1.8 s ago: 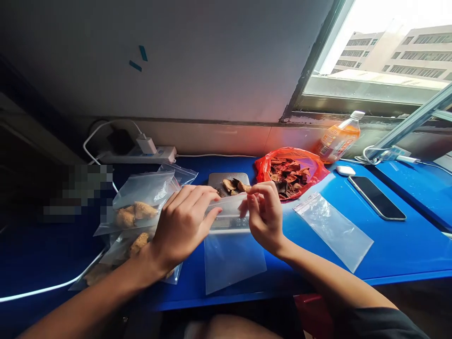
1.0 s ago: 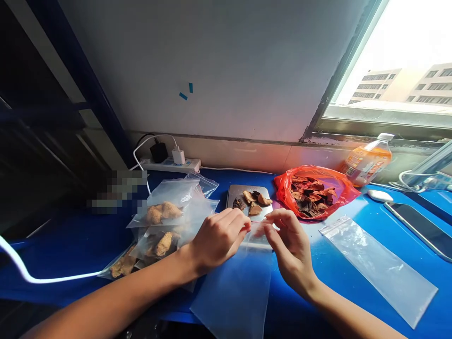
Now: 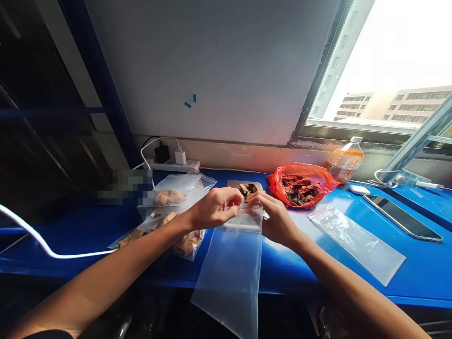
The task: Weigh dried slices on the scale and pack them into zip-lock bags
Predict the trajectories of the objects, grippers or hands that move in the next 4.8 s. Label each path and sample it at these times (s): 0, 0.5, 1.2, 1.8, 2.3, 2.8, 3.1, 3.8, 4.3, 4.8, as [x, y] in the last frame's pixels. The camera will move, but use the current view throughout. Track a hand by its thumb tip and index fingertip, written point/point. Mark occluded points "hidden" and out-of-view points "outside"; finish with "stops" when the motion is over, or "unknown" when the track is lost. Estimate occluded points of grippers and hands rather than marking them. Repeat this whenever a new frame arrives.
clear zip-lock bag: [232, 268] [228, 270] [205, 238] [202, 200] [200, 183] [194, 190] [195, 191] [205, 176] [186, 161] [199, 172]
portion of dried slices: [246, 190] [246, 190] [246, 190] [246, 190] [246, 190] [240, 198] [241, 196] [231, 162] [189, 174] [202, 197]
left hand: [236, 208]/[238, 210] [236, 212]/[235, 212] [237, 165]/[233, 164] [230, 198]/[235, 158] [223, 183]/[219, 145] [214, 192]/[210, 164] [216, 194]/[211, 168] [234, 173]/[214, 142] [186, 151]/[176, 126] [190, 147]/[202, 139]
right hand: [251, 211]/[247, 214] [265, 208]/[251, 220] [252, 208]/[246, 214] [233, 195]/[228, 198] [263, 209]/[267, 173] [232, 201]/[230, 191] [233, 198]/[233, 190] [226, 139]/[227, 145] [368, 167]/[372, 179] [357, 183]/[366, 195]

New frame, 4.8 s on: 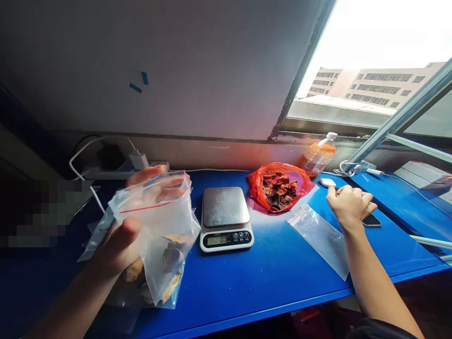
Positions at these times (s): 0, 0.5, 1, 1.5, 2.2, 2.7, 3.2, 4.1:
clear zip-lock bag: [161, 235] [189, 247] [200, 227] [212, 241] [220, 270] [207, 244] [115, 251] [154, 231]
portion of dried slices: [172, 256] [196, 269] [213, 242] [220, 257] [228, 287] [216, 249] [122, 279] [156, 244]
left hand: [137, 216]/[163, 166] [181, 201]/[203, 184] [178, 198]/[182, 197] [191, 212]/[188, 217] [201, 228]/[197, 245] [170, 248]/[170, 260] [53, 200]/[61, 196] [177, 211]/[176, 194]
right hand: [329, 186]/[335, 196] [219, 212]/[213, 194] [208, 197]/[221, 202] [203, 208]/[211, 201] [212, 230]/[217, 237] [234, 211]/[232, 217] [278, 165]/[273, 165] [277, 182]/[272, 174]

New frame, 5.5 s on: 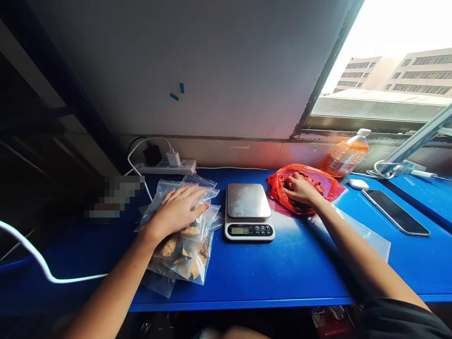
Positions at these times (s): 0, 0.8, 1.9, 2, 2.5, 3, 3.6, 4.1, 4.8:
portion of dried slices: hidden [292, 182] [245, 195] [245, 198] [251, 196] stops
left hand: [207, 204]/[206, 190] [205, 205]/[206, 191] [206, 206]/[206, 193] [205, 207]/[207, 192] [208, 205]/[207, 190] [208, 204]/[206, 190] [204, 204]/[205, 192] [204, 206]/[206, 193] [238, 184]/[240, 184]
right hand: [283, 189]/[284, 184] [291, 176]/[289, 175] [243, 197]/[239, 190] [246, 202]/[239, 194] [299, 191]/[298, 198] unknown

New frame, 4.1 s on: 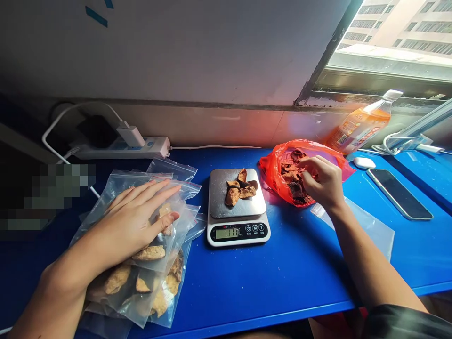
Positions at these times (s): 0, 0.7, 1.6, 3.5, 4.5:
clear zip-lock bag: [357, 228] [357, 228] [357, 228] [348, 259] [205, 299]
single dried slice: [242, 176] [242, 176] [229, 165] [244, 177] [244, 177]
left hand: [175, 208]/[179, 187] [222, 175]/[225, 174] [225, 166]/[228, 170] [211, 212]/[217, 193] [213, 229]/[221, 233]
right hand: [306, 173]/[298, 171] [308, 172]/[301, 169] [308, 170]/[300, 168] [312, 218]/[310, 221] [225, 241]/[229, 240]

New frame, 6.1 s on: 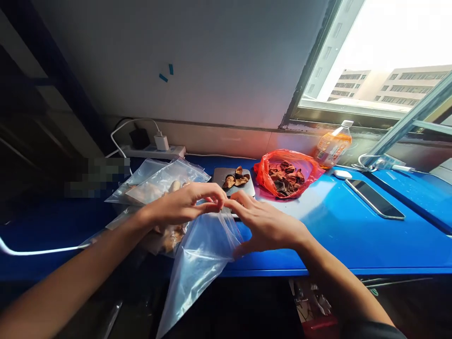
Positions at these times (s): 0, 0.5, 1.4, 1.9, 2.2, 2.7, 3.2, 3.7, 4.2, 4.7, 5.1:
clear zip-lock bag: [199, 259] [198, 230] [192, 186] [195, 188] [185, 187] [188, 183] [220, 202] [223, 195] [223, 200] [237, 219] [234, 215]
portion of dried slices: [237, 179] [235, 178] [231, 175] [235, 154] [199, 151] [212, 186] [224, 216] [223, 211] [225, 217] [240, 234] [238, 231]
left hand: [222, 209]/[226, 210] [206, 235]/[211, 180] [223, 197]/[217, 146] [222, 197]/[209, 144] [218, 184]/[194, 136] [221, 184]/[191, 138] [207, 162]/[205, 156] [208, 164]/[202, 166] [206, 166]/[204, 169] [218, 180]/[220, 180] [214, 177]/[216, 180]
right hand: [233, 253]/[219, 205] [233, 251]/[223, 204] [225, 182]/[231, 179] [230, 136]/[233, 143] [194, 138]/[201, 144] [201, 173]/[207, 180] [231, 160]/[237, 162] [238, 161]/[241, 159] [236, 167]/[235, 158] [227, 181]/[216, 168] [227, 174]/[222, 167]

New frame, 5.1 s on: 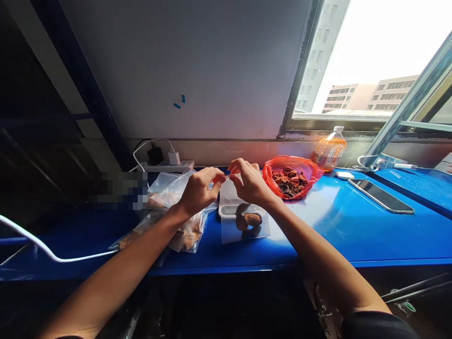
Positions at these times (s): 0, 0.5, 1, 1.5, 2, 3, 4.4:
clear zip-lock bag: [244, 209] [200, 177] [168, 176] [171, 184] stops
portion of dried slices: [249, 221] [207, 199] [167, 186] [170, 185] [173, 183] [173, 183] hidden
portion of dried slices: hidden hidden hidden hidden hidden [282, 178] [285, 166]
left hand: [224, 179]/[226, 182] [178, 145]/[174, 147] [176, 138]/[161, 131] [209, 161]/[203, 151] [277, 244]/[274, 233] [273, 286]/[289, 269] [199, 170]/[200, 165]

